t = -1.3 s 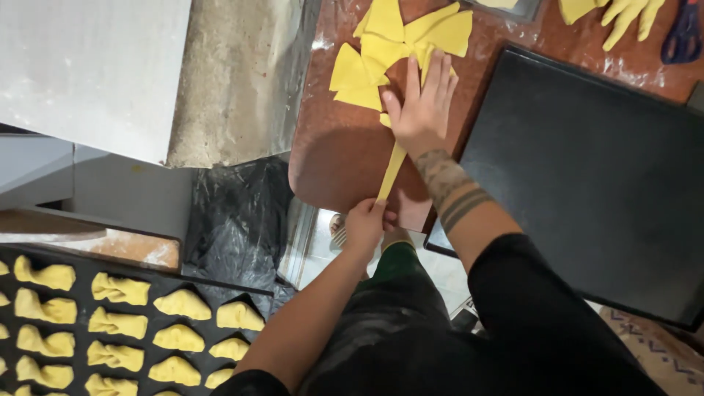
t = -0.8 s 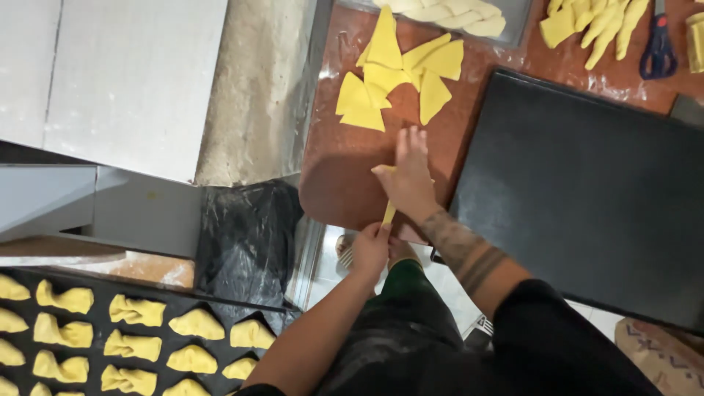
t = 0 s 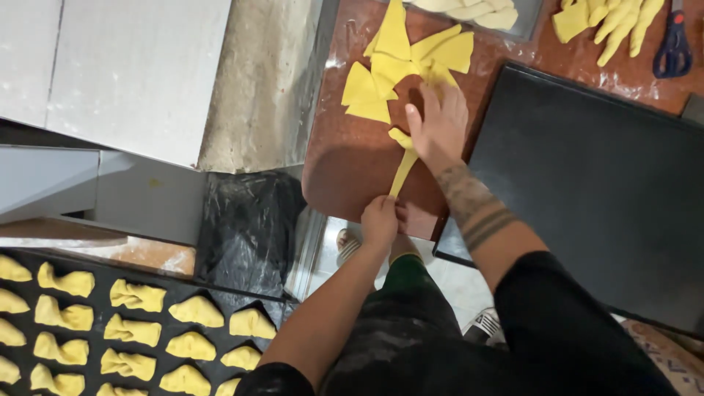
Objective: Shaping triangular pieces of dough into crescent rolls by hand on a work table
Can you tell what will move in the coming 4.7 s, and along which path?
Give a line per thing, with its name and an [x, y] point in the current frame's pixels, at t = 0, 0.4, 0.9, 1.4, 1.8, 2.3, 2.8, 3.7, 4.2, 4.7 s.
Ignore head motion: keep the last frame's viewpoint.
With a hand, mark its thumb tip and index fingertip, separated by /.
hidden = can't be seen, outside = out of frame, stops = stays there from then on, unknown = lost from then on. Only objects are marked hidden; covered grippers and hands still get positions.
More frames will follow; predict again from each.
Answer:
yellow dough triangle: [408, 151] [398, 181] [396, 186] [404, 151] [398, 151] [397, 151] [407, 170] [382, 209] outside outside
left hand: [391, 197]/[398, 201] [387, 207]/[391, 216] [385, 212]/[390, 216] [397, 189]/[402, 200] [391, 187]/[395, 206] [396, 179]/[389, 180] [387, 201]/[382, 198] [328, 242]/[332, 233] unknown
right hand: [408, 109]/[423, 87] [379, 149]/[401, 111] [377, 189]/[378, 171] [407, 163]/[413, 149] [397, 112]/[405, 94] [394, 108]/[403, 87] [365, 152]/[386, 116] [385, 214]/[385, 199] outside outside

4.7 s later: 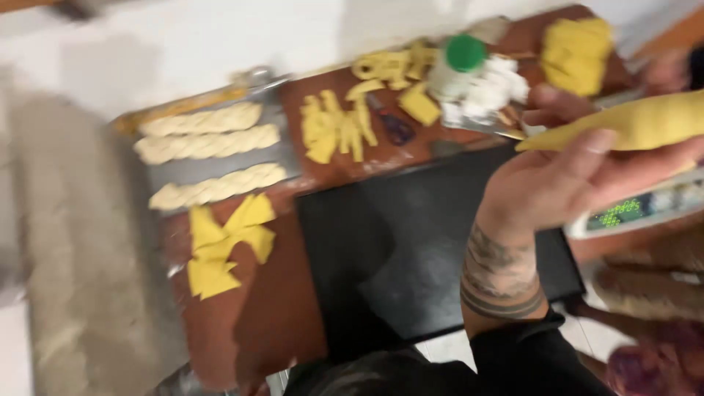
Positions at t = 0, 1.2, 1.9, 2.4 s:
yellow dough triangle: [259, 241] [251, 293] [296, 319] [291, 330]
right hand: [595, 126]/[677, 121] [245, 284]/[253, 284] [276, 290]/[289, 292] [259, 311]/[275, 302]

